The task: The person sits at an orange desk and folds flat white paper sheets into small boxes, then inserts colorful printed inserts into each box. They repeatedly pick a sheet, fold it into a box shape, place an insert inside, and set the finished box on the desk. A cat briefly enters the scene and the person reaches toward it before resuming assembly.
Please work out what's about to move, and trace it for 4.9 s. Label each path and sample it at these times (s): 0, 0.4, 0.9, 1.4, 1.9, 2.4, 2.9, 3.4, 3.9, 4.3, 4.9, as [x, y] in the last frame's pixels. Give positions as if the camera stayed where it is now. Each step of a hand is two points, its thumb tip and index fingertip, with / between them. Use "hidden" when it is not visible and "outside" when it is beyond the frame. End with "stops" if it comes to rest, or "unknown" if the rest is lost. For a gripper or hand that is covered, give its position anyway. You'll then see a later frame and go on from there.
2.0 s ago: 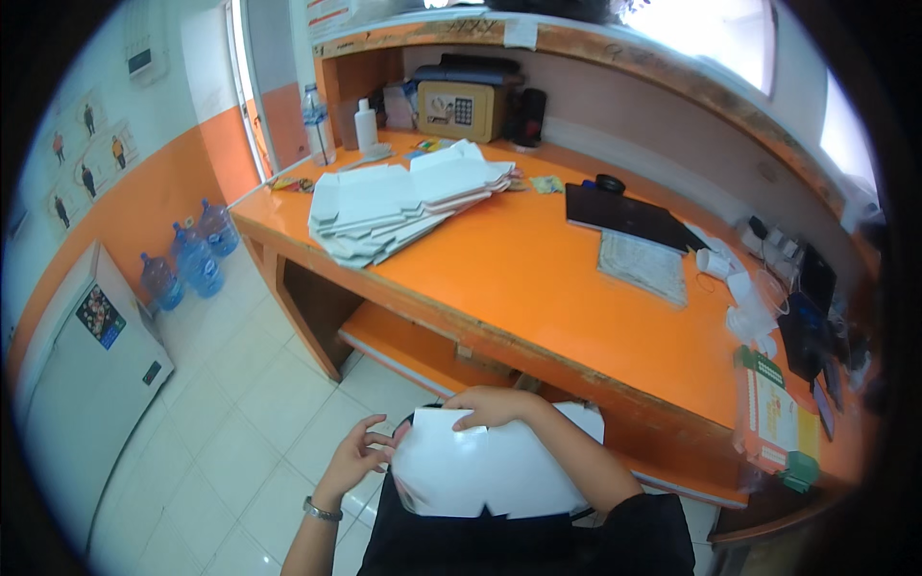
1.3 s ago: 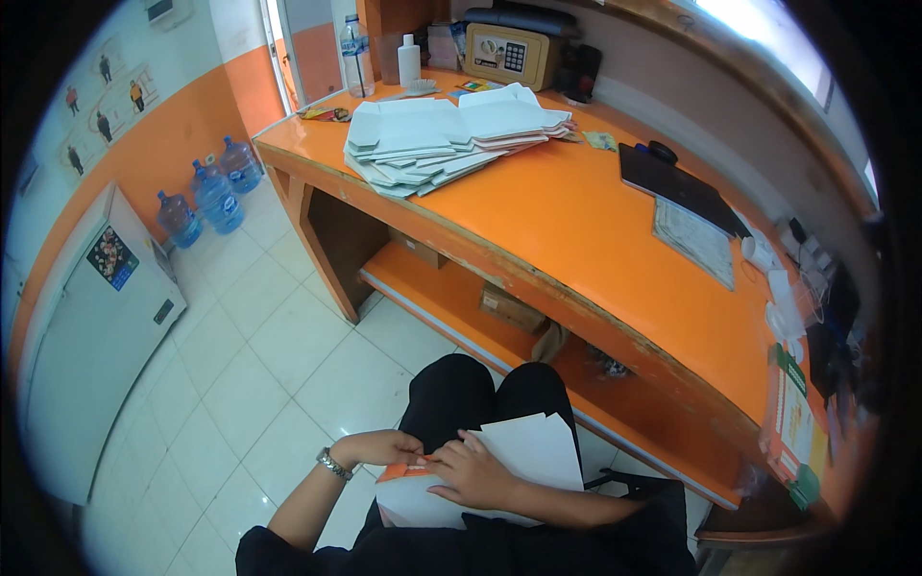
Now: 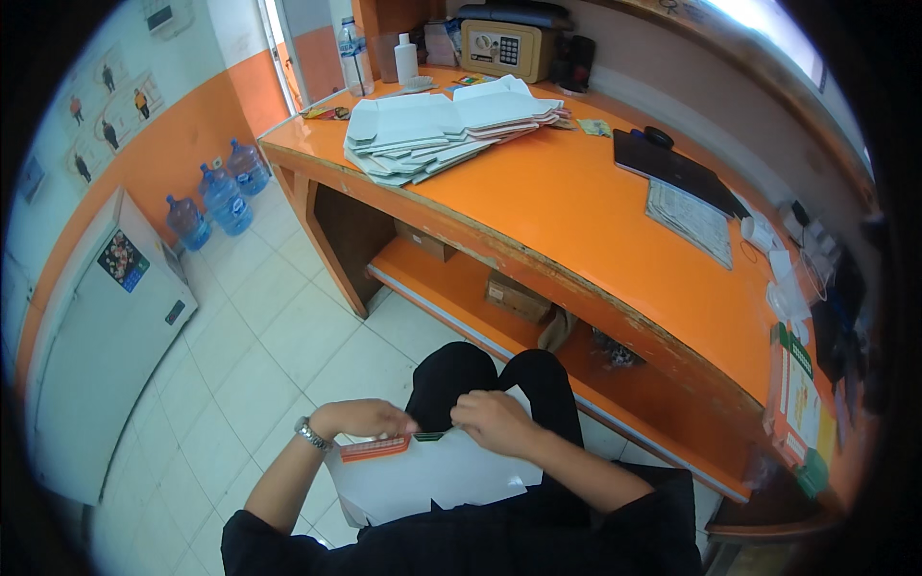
small bunch of printed box blanks: [436, 472] [445, 475] [441, 471] [437, 491] [468, 367] [457, 433] [492, 477] [482, 487] [493, 488] stops
left hand: [408, 436]/[412, 439] [455, 444]/[450, 436] [435, 448]/[431, 438] [473, 464]/[464, 457] [402, 394]/[382, 370] [406, 420]/[430, 386] [445, 454]/[467, 427] [509, 462]/[512, 454] [525, 466]/[519, 462] [516, 464]/[510, 458] [504, 453]/[507, 427]
right hand: [464, 433]/[456, 421] [479, 480]/[473, 454] [501, 431]/[489, 408] [500, 443]/[486, 450] [481, 459]/[468, 453] [533, 439]/[530, 420] [535, 445]/[531, 430] [527, 501]/[530, 473] [573, 483]/[571, 448] [579, 447]/[583, 428] [569, 469]/[570, 463]

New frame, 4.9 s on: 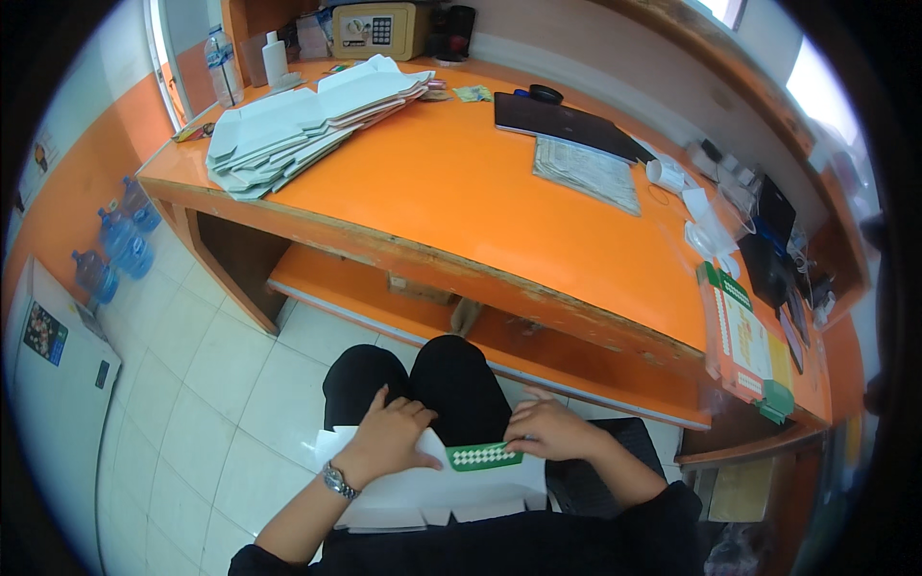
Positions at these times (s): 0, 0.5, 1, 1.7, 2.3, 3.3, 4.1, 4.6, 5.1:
small bunch of printed box blanks: [439, 487] [456, 487] [448, 491] [447, 492] [468, 479] [460, 451] [432, 414] [354, 401] [350, 403]
left hand: [436, 451]/[432, 424] [455, 473]/[448, 452] [457, 483]/[444, 460] [444, 462]/[437, 461] [431, 475]/[431, 452] [419, 457]/[399, 438] [367, 478]/[359, 463] [354, 508]/[331, 477] [354, 501]/[350, 479]
right hand: [508, 452]/[507, 445] [485, 454]/[474, 446] [491, 451]/[479, 448] [490, 452]/[479, 450] [512, 423]/[505, 423] [446, 452]/[432, 432] [401, 423]/[388, 421] [394, 507]/[359, 470] [406, 473]/[401, 464]

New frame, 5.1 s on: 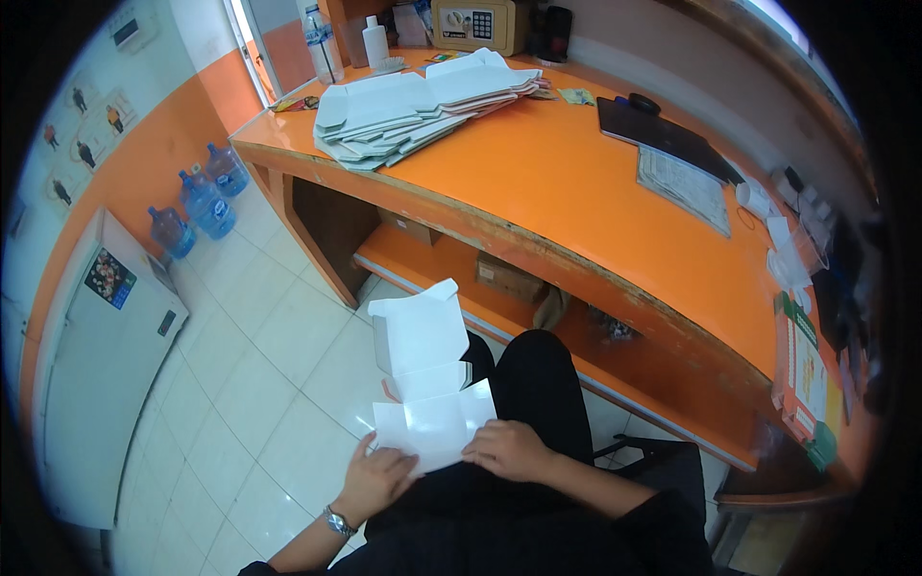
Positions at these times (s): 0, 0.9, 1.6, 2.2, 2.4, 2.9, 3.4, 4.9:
small bunch of printed box blanks: [429, 382] [421, 391] [454, 378] [427, 422] [422, 399] [417, 390] [433, 400] [419, 365]
left hand: [413, 477]/[414, 455] [417, 485]/[416, 475] [380, 454]/[396, 431] [398, 469]/[404, 451] [395, 453]/[388, 436] [436, 412]/[427, 377] [400, 468]/[378, 429] [408, 405]/[387, 384]
right hand: [471, 458]/[467, 448] [489, 445]/[471, 431] [488, 422]/[482, 406] [476, 450]/[467, 440] [459, 427]/[463, 401] [453, 418]/[471, 382] [483, 449]/[467, 446] [451, 386]/[470, 349]

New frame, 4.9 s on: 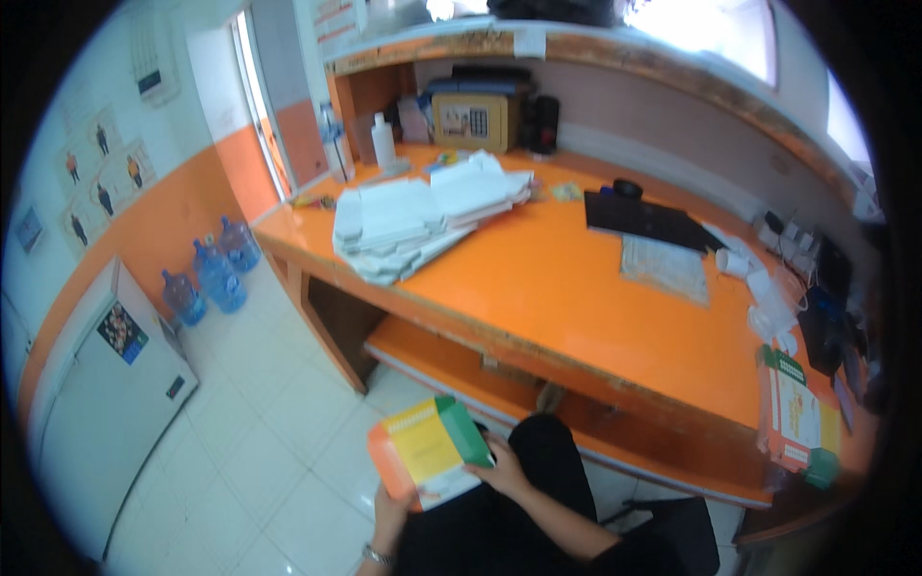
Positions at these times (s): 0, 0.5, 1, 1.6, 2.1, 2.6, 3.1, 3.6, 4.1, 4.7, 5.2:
small bunch of printed box blanks: [429, 451] [421, 449] [412, 458] [316, 371] [404, 182] [419, 213] [436, 206] [441, 209] hidden hidden hidden
large stack of white box blanks: [426, 215] [426, 215] [426, 215] [426, 215] [426, 215] [430, 233] [441, 224] [450, 229] [447, 223] [454, 253] [456, 253]
left hand: [420, 486]/[400, 467] [419, 487]/[386, 467] [377, 509]/[375, 489] [217, 433]/[224, 408] [338, 203]/[331, 205] [363, 242]/[340, 255] [386, 245]/[357, 255] [397, 257]/[379, 280] [350, 210]/[372, 219] [362, 261]/[378, 256] [345, 294]/[393, 280]
right hand: [460, 469]/[476, 434] [461, 477]/[467, 463] [448, 498]/[441, 464] [465, 476]/[461, 437] [474, 469]/[470, 437] [466, 465]/[464, 440] [471, 466]/[468, 442] [472, 468]/[467, 448] [498, 198]/[506, 190] [501, 249]/[519, 228] [502, 237]/[511, 227]

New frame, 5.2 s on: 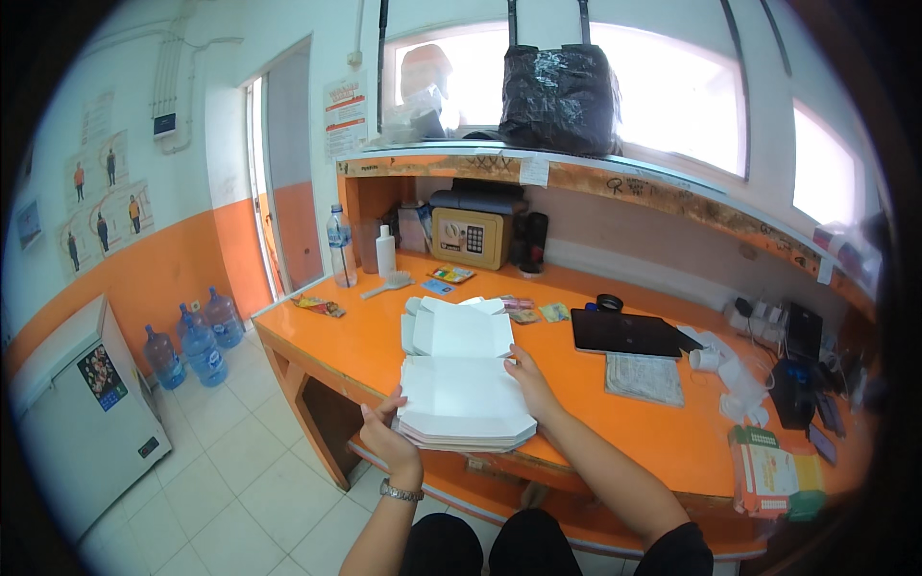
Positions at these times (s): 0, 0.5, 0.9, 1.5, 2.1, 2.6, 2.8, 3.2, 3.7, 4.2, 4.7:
left hand: [359, 407]/[403, 397] [429, 425]/[401, 380] [406, 405]/[403, 399] [505, 449]/[477, 403] [483, 437]/[460, 418] [483, 434]/[460, 414] [480, 435]/[458, 416] [483, 453]/[467, 424] [475, 403]/[450, 402] [494, 435]/[471, 418] [480, 421]/[465, 411]
right hand: [502, 360]/[507, 348] [517, 349]/[504, 342] [518, 349]/[509, 351] [500, 363]/[511, 347] [530, 431]/[533, 408] [528, 426]/[525, 419] [530, 432]/[525, 424] [535, 445]/[530, 436] [537, 451]/[534, 437] stops

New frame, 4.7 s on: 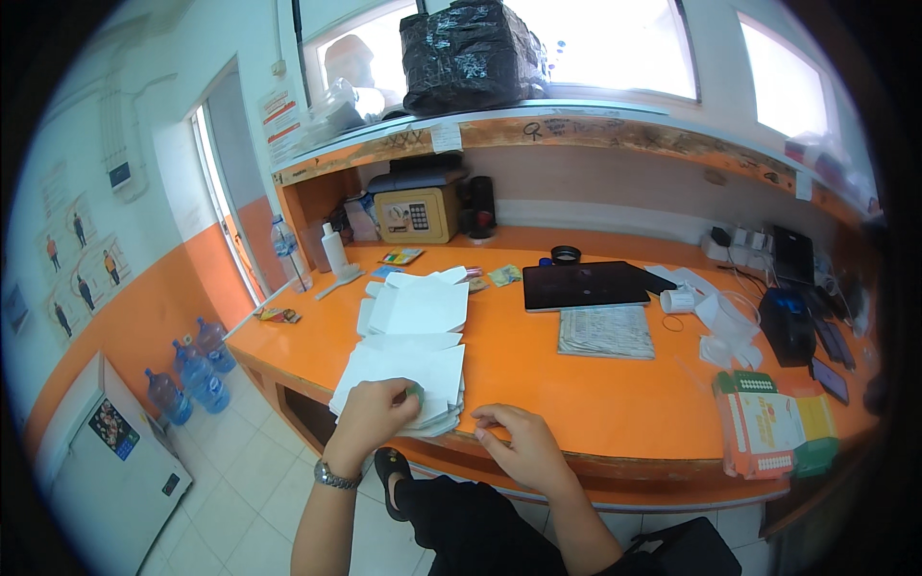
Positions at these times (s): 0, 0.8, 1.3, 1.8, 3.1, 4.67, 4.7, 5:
single printed box blank: [408, 341] [376, 295] [201, 433] outside [351, 528] [295, 547] [296, 548] [306, 547]
left hand: [423, 404]/[411, 395] [332, 306]/[337, 319] [167, 546]/[176, 537] [322, 562]/[320, 564] [326, 538]/[335, 535] [309, 540]/[301, 536] [311, 540]/[302, 535] [333, 535]/[321, 531]
right hand: [479, 432]/[480, 416] [480, 431]/[479, 417] [409, 524]/[387, 504] [341, 556]/[329, 547] [346, 533]/[346, 532] [342, 529]/[331, 521] [343, 529]/[333, 521] [340, 528]/[339, 523]

